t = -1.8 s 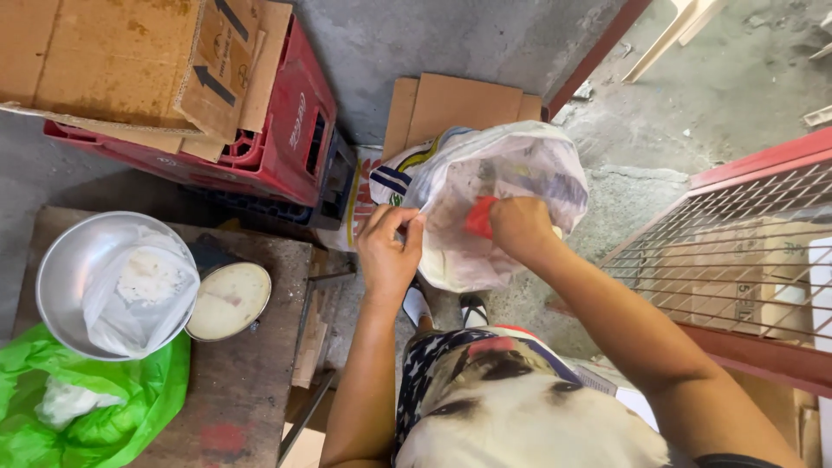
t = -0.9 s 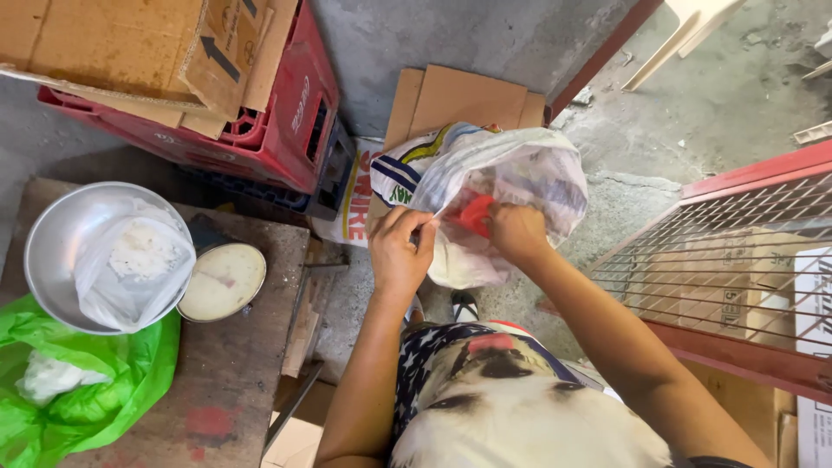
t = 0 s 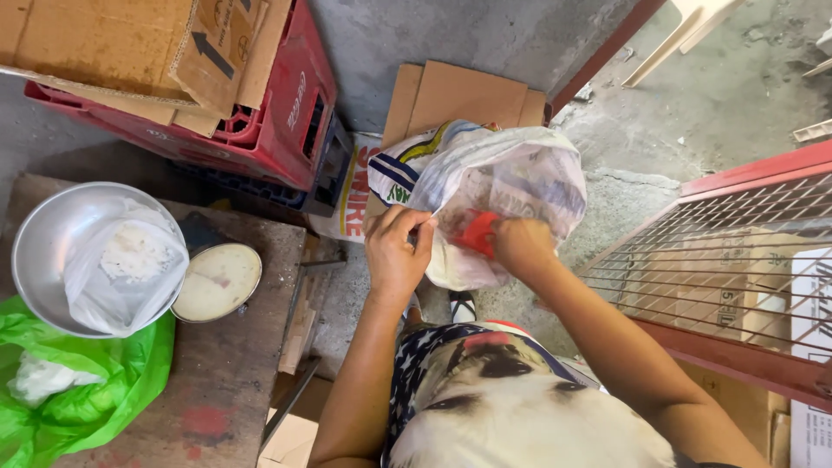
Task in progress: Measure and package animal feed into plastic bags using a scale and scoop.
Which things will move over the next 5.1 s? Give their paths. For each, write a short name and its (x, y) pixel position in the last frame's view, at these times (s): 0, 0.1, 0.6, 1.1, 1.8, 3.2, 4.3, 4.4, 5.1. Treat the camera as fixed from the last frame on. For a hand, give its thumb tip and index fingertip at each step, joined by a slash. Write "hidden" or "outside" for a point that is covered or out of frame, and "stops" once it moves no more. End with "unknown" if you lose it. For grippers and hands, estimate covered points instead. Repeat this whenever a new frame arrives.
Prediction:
red plastic scoop: (478, 233) (471, 228) (483, 228) (531, 291) (256, 350) (522, 296) (482, 201) (478, 189) (467, 208)
small clear plastic bag of white feed: (126, 266) (126, 266) (126, 266) (126, 266) (152, 292) (130, 270) stops
large white woven feed sack: (491, 204) (492, 203) (500, 211) (521, 282) (479, 337) (479, 337) (480, 206) stops
left hand: (432, 221)/(427, 220) (433, 221)/(428, 220) (430, 223)/(424, 223) (404, 283)/(400, 278) (152, 394)/(122, 378) (385, 326)/(373, 305) (406, 222)/(407, 195) (408, 221)/(409, 193) (411, 222)/(414, 195)
right hand: (488, 240)/(502, 238) (479, 237)/(492, 235) (498, 234)/(505, 222) (570, 308)/(569, 281) (292, 353)/(293, 320) (561, 309)/(567, 297) (499, 212)/(504, 209) (494, 195)/(497, 194) (481, 216)/(489, 213)

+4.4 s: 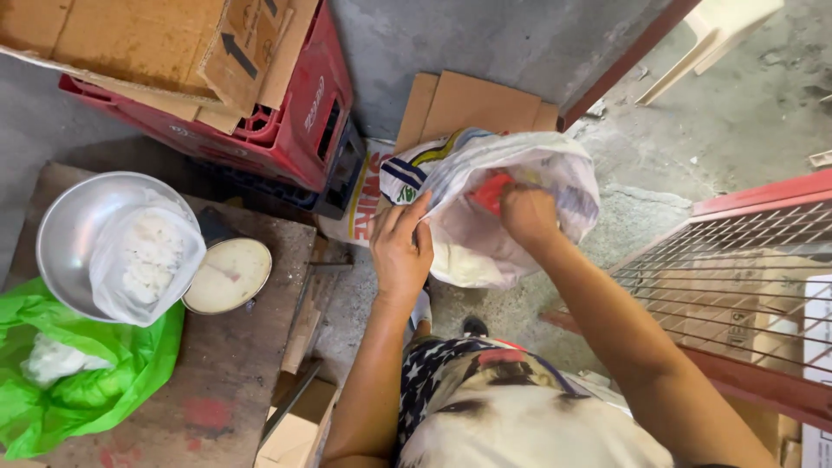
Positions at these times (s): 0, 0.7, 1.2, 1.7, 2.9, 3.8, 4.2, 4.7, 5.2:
red plastic scoop: (491, 192) (480, 211) (491, 217) (486, 218) (507, 255) (325, 374) (162, 336) (161, 348) (417, 334)
small clear plastic bag of white feed: (147, 260) (147, 260) (147, 260) (147, 260) (147, 260) (147, 260) (166, 269) (145, 289) (140, 257)
large white woven feed sack: (501, 205) (503, 206) (502, 207) (502, 205) (499, 218) (510, 244) stops
left hand: (424, 221)/(427, 192) (427, 222)/(432, 194) (430, 223)/(430, 197) (432, 223)/(435, 198) (435, 254)/(430, 233) (220, 427)/(195, 418) (142, 363)/(106, 342) (122, 393)/(77, 376) (326, 378)/(310, 362)
right hand: (508, 199)/(511, 198) (494, 220)/(502, 217) (504, 224)/(513, 221) (501, 225)/(508, 222) (538, 272)/(543, 254) (371, 377)/(367, 346) (179, 333)/(190, 312) (192, 355)/(193, 329) (455, 348)/(463, 325)

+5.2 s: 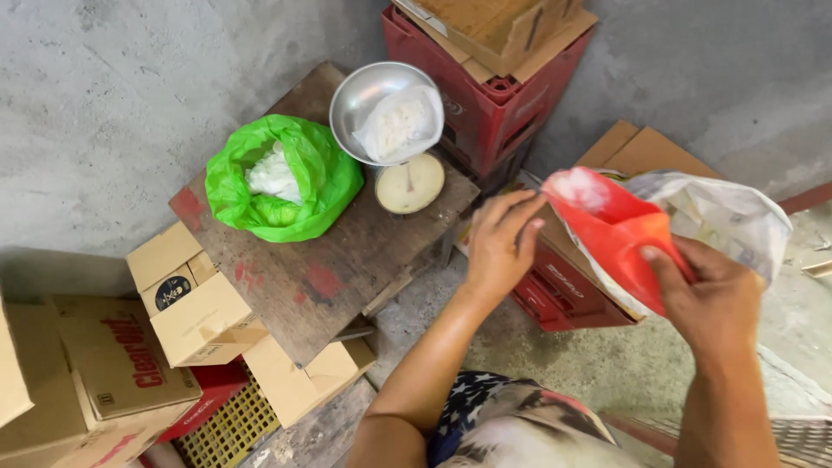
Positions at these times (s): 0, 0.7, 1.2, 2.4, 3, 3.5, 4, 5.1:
red plastic scoop: (614, 234) (723, 256) (630, 205) (664, 226) (648, 207) (652, 228) (651, 213) (622, 263)
large white woven feed sack: (702, 231) (702, 231) (695, 196) (706, 188) (705, 184) (701, 184) (697, 190) (697, 237)
left hand: (538, 222)/(542, 197) (634, 209)/(644, 188) (621, 201)/(633, 184) (634, 188)/(645, 172) (636, 185)/(647, 168) (635, 185)/(646, 168) (629, 188)/(641, 173) (538, 249)/(539, 226)
right hand: (651, 254)/(663, 242) (753, 271)/(764, 268) (643, 212)/(653, 218) (672, 235)/(680, 239) (659, 223)/(668, 226) (659, 240)/(671, 245) (665, 224)/(671, 223) (658, 289)/(665, 267)

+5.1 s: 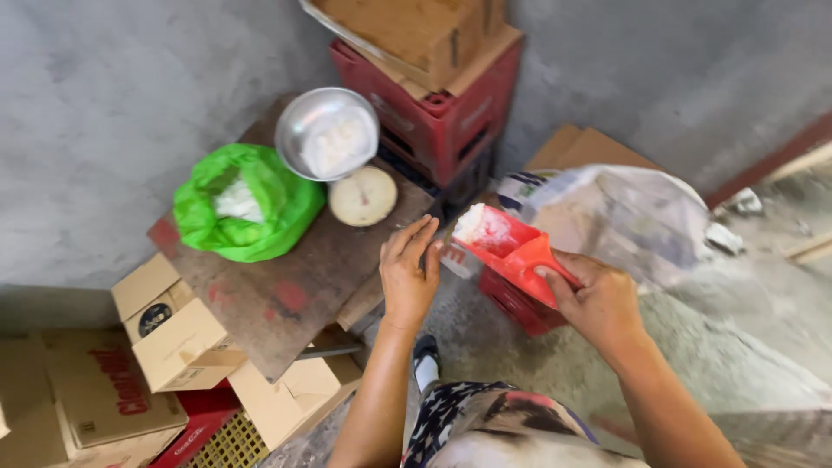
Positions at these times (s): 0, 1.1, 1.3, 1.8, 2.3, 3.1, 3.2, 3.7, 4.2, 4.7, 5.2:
red plastic scoop: (512, 251) (365, 170) (426, 192) (634, 224) (646, 244) (590, 187) (585, 195) (597, 206) (589, 192) (599, 201) (587, 183)
large white woven feed sack: (616, 224) (616, 224) (616, 224) (616, 224) (616, 203) (623, 188) (624, 188) (626, 185) (629, 192) stops
left hand: (437, 243)/(433, 221) (314, 196)/(295, 169) (368, 206)/(355, 180) (507, 220)/(500, 194) (550, 195)/(539, 181) (547, 184)/(543, 179) (546, 184)/(542, 180) (555, 178)/(550, 175) stops
right hand: (542, 271)/(550, 251) (384, 183)/(394, 170) (445, 206)/(457, 187) (667, 238)/(687, 225) (669, 252)/(680, 248) (599, 189)/(603, 192) (594, 201)/(602, 208) (610, 216)/(621, 223) (596, 201)/(597, 199) (602, 215)/(607, 205) (597, 193)/(592, 184)

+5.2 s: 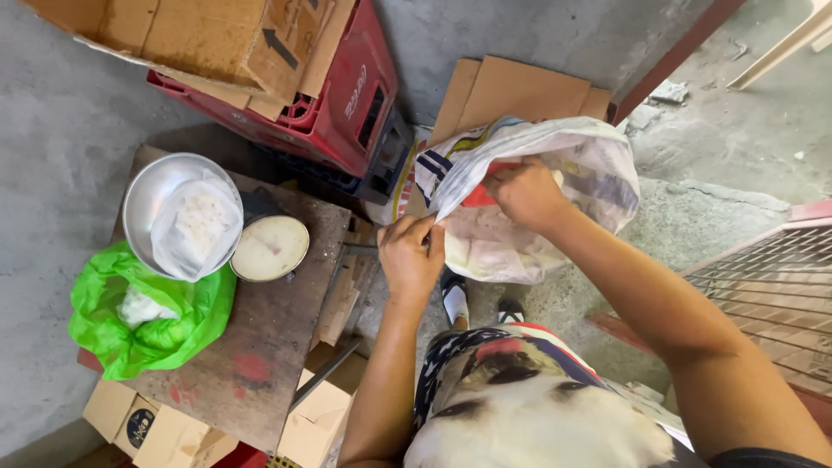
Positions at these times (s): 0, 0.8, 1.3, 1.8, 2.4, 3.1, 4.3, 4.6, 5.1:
red plastic scoop: (486, 187) (462, 209) (472, 208) (504, 230) (474, 269) (204, 259) (421, 267) (526, 257) (524, 229)
small clear plastic bag of white feed: (196, 226) (196, 226) (196, 226) (196, 226) (196, 226) (195, 260) (187, 266) stops
large white woven feed sack: (536, 198) (530, 200) (533, 202) (517, 214) (532, 235) stops
left hand: (441, 225)/(437, 217) (443, 221)/(438, 217) (440, 222)/(433, 221) (431, 226)/(424, 229) (293, 317)/(282, 306) (170, 304)/(155, 277) (346, 344)/(326, 327) (448, 316)/(434, 293) (451, 325)/(436, 301)
right hand: (499, 195)/(492, 186) (477, 219)/(472, 208) (494, 220)/(486, 206) (540, 250)/(542, 231) (512, 304)/(515, 272) (191, 283)/(183, 267) (440, 299)/(440, 278) (557, 282)/(566, 261) (548, 247)/(549, 219)

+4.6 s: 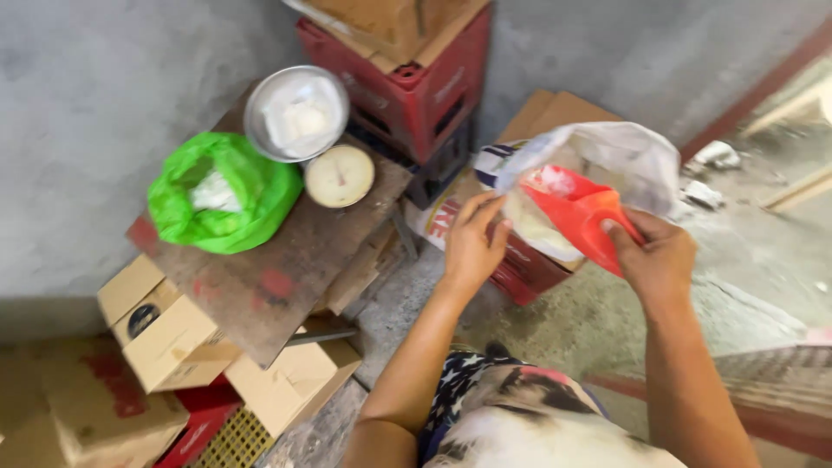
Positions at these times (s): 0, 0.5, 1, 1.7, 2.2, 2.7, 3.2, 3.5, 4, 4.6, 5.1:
red plastic scoop: (580, 217) (576, 205) (584, 235) (584, 235) (584, 235) (584, 235) (584, 235) (584, 235) (584, 235) (584, 235) hidden
small clear plastic bag of white feed: (302, 118) (302, 118) (302, 118) (253, 102) (228, 70) (263, 93) (281, 118) (271, 119) (310, 142) (299, 137) (311, 135)
left hand: (507, 223)/(503, 197) (506, 237)/(500, 209) (308, 203)/(291, 170) (200, 101)/(197, 96) (173, 67)/(172, 66) (281, 105)/(190, 75) (326, 127)/(297, 124) (311, 128)/(312, 124) (326, 132)/(320, 135) (311, 139)/(312, 135) (311, 130)/(309, 135)
right hand: (611, 223)/(622, 210) (603, 209)/(611, 184) (381, 163)/(374, 138) (286, 48)/(273, 52) (282, 13)/outside (246, 79)/(251, 87) (242, 84)/(239, 91) (266, 92)/(203, 76) (328, 123)/(333, 118) (300, 125)/(310, 128) (337, 99)/(339, 101)

